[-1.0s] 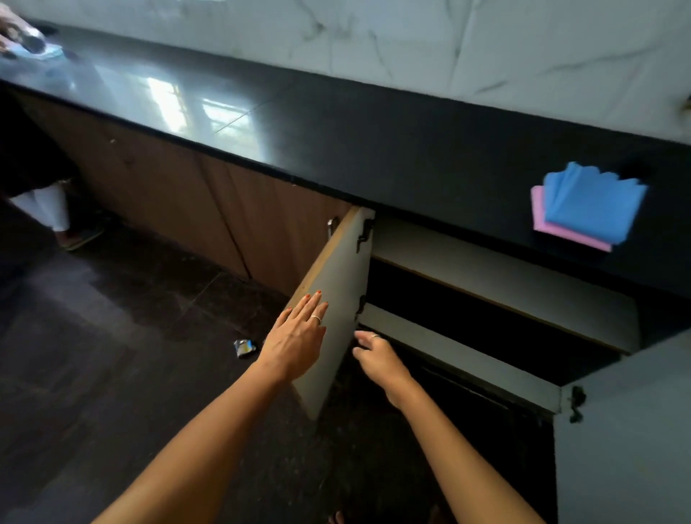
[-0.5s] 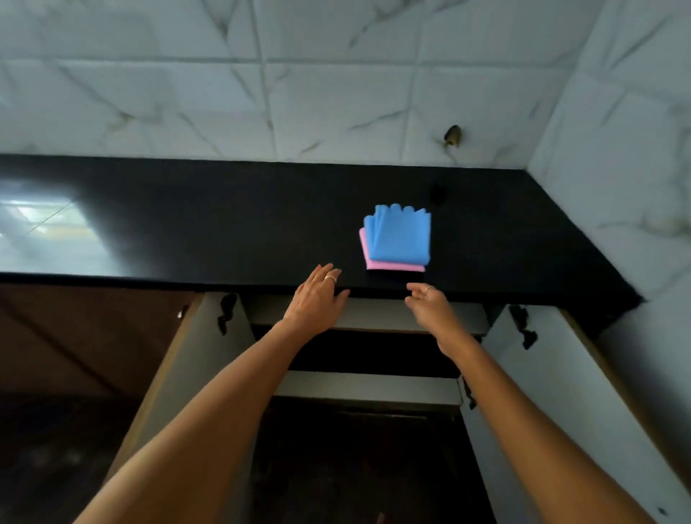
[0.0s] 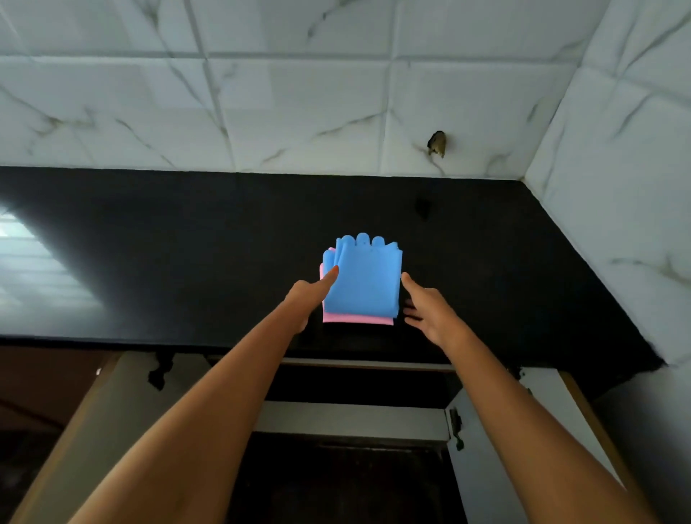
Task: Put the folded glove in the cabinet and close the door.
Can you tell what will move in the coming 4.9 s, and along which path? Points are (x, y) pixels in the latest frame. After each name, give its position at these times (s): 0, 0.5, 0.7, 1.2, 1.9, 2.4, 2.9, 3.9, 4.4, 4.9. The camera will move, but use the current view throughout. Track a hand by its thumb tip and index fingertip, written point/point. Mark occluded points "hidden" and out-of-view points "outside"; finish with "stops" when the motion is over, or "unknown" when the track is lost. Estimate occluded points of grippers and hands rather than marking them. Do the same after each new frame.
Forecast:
folded blue and pink rubber gloves: (362, 281) (364, 279) (368, 291) (331, 447) (338, 408) (338, 329) (338, 330) (339, 342) stops
brown cabinet door with white inside: (108, 443) (108, 443) (108, 443) (108, 443) (108, 443) (108, 443) (108, 443) (108, 443) (121, 477) (150, 456)
left hand: (338, 266)/(308, 288) (361, 262)/(339, 277) (361, 273)/(351, 284) (310, 434)/(315, 419) (326, 398)/(328, 393) (329, 323)/(329, 320) (330, 320)/(328, 324) (89, 517)/(108, 462) outside/(29, 516) outside/(56, 518)
right hand: (400, 275)/(401, 290) (380, 256)/(378, 264) (380, 270)/(378, 276) (341, 429)/(344, 410) (347, 405)/(347, 400) (346, 325)/(345, 322) (352, 312)/(350, 326) (195, 495)/(200, 482) outside outside

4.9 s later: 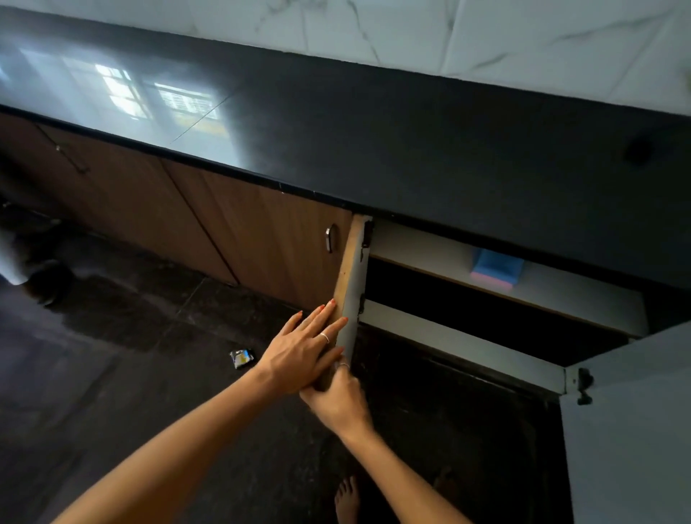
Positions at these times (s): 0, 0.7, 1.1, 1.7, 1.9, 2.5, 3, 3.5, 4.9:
brown cabinet door with white inside: (348, 308) (385, 325) (400, 320) (418, 312) (422, 311) (417, 295) stops
brown cabinet door with white inside: (632, 443) (632, 443) (632, 443) (632, 443) (632, 443) (632, 443) outside outside (615, 373)
left hand: (342, 349)/(346, 314) (434, 349)/(439, 326) (498, 299)/(537, 243) (523, 258)/(536, 206) (525, 258)/(538, 205) (596, 318)/(599, 263) outside outside (597, 349)/(593, 276)
right hand: (296, 382)/(324, 362) (460, 375)/(461, 368) (516, 334)/(514, 322) (524, 293)/(527, 284) (522, 294)/(530, 283) (650, 391)/(665, 371) outside outside (595, 356)/(580, 371)

